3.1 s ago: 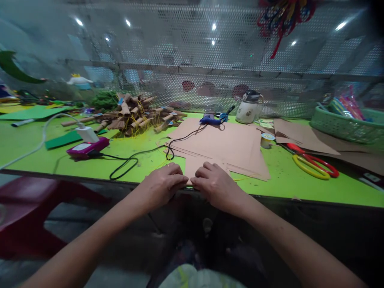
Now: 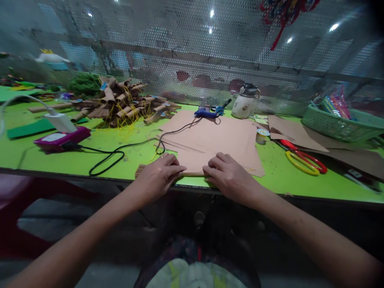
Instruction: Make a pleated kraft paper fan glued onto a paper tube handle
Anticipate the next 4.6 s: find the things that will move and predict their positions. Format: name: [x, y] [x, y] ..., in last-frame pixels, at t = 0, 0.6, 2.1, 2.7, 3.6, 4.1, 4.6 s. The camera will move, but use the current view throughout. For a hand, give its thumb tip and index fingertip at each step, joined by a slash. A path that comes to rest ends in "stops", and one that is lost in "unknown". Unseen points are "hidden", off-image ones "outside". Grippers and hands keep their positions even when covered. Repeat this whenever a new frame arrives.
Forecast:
left hand: [182, 174]/[187, 170] [182, 174]/[187, 170] [183, 172]/[188, 169] [184, 172]/[187, 171] [180, 175]/[182, 167] [180, 173]/[179, 173] [179, 172]/[178, 173]
right hand: [209, 175]/[207, 174] [207, 173]/[208, 176] [218, 174]/[212, 175] [216, 174]/[215, 178] [209, 173]/[205, 178] [210, 171]/[205, 174] [210, 169]/[208, 174]

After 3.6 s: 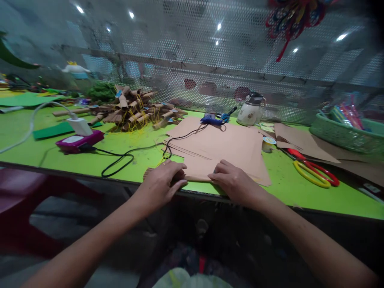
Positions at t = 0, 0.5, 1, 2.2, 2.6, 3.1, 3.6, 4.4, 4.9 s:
left hand: [186, 180]/[188, 172] [186, 178]/[185, 177] [186, 176]/[184, 178] [188, 175]/[187, 174] [186, 175]/[188, 174] [184, 172]/[184, 174] [182, 173]/[187, 171] [185, 172]/[188, 167] [186, 169]/[187, 170]
right hand: [215, 179]/[211, 184] [215, 177]/[210, 180] [216, 175]/[214, 179] [218, 172]/[214, 176] [219, 170]/[220, 174] [218, 170]/[217, 174] [219, 173]/[221, 177] [222, 170]/[217, 174] [221, 169]/[220, 173]

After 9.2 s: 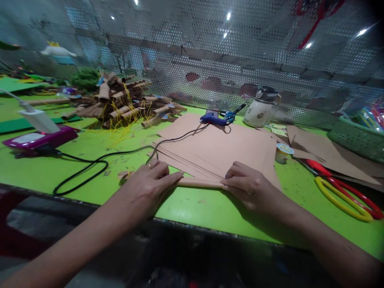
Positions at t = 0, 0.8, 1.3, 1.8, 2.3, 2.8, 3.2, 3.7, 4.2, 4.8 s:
kraft paper roll around a tied stick bundle: [192, 182] [183, 184] [182, 188] [180, 191] [180, 191] [181, 175] [179, 177] [202, 162] [209, 148] [214, 156]
left hand: [173, 184]/[182, 178] [175, 185]/[174, 186] [172, 189]/[168, 193] [166, 193]/[168, 195] [169, 191]/[168, 194] [115, 197]/[117, 186] [173, 179]/[186, 163] [200, 149]/[207, 148] [211, 145]/[214, 147] [213, 145]/[219, 148]
right hand: [226, 186]/[224, 193] [199, 186]/[197, 185] [203, 193]/[198, 185] [201, 199]/[197, 187] [200, 196]/[200, 196] [208, 193]/[208, 195] [212, 212]/[205, 217] [215, 192]/[208, 196] [214, 172]/[216, 173] [214, 170]/[218, 172]

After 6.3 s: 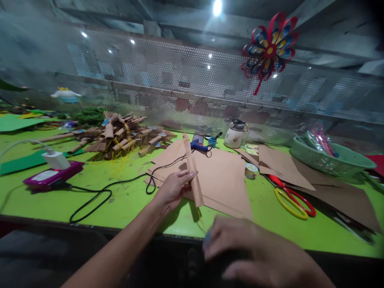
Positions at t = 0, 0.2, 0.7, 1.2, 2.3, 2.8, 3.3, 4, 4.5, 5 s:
kraft paper roll around a tied stick bundle: [193, 176] [194, 177] [182, 169] [183, 170] [191, 178] [193, 181] stops
blue hot glue gun: [200, 148] [200, 148] [200, 148] hidden [227, 162] [227, 165] [228, 167] [228, 167] [229, 165] [230, 163]
left hand: [199, 176]/[197, 175] [199, 175]/[198, 176] [186, 165]/[186, 166] [188, 166]/[188, 169] [196, 174]/[199, 178] [198, 176]/[202, 178] [199, 175]/[203, 179] [197, 177]/[201, 179] stops
right hand: [228, 272]/[207, 267] [219, 193]/[222, 203] [215, 147]/[213, 152] unknown

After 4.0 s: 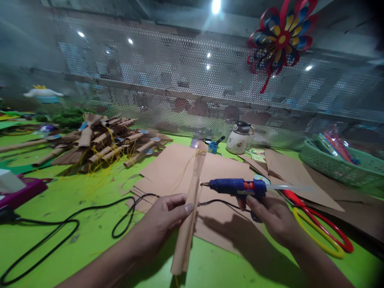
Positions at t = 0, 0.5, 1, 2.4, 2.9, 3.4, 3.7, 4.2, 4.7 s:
blue hot glue gun: [238, 187] [239, 185] [240, 183] [242, 186] [240, 184] [238, 190] [235, 200] stops
right hand: [247, 199]/[242, 208] [248, 196]/[244, 210] [250, 194]/[246, 209] [249, 194]/[244, 209] [248, 194]/[241, 207] [246, 200]/[242, 214] [245, 210]/[242, 223] [243, 209]/[241, 222] [242, 211]/[237, 218]

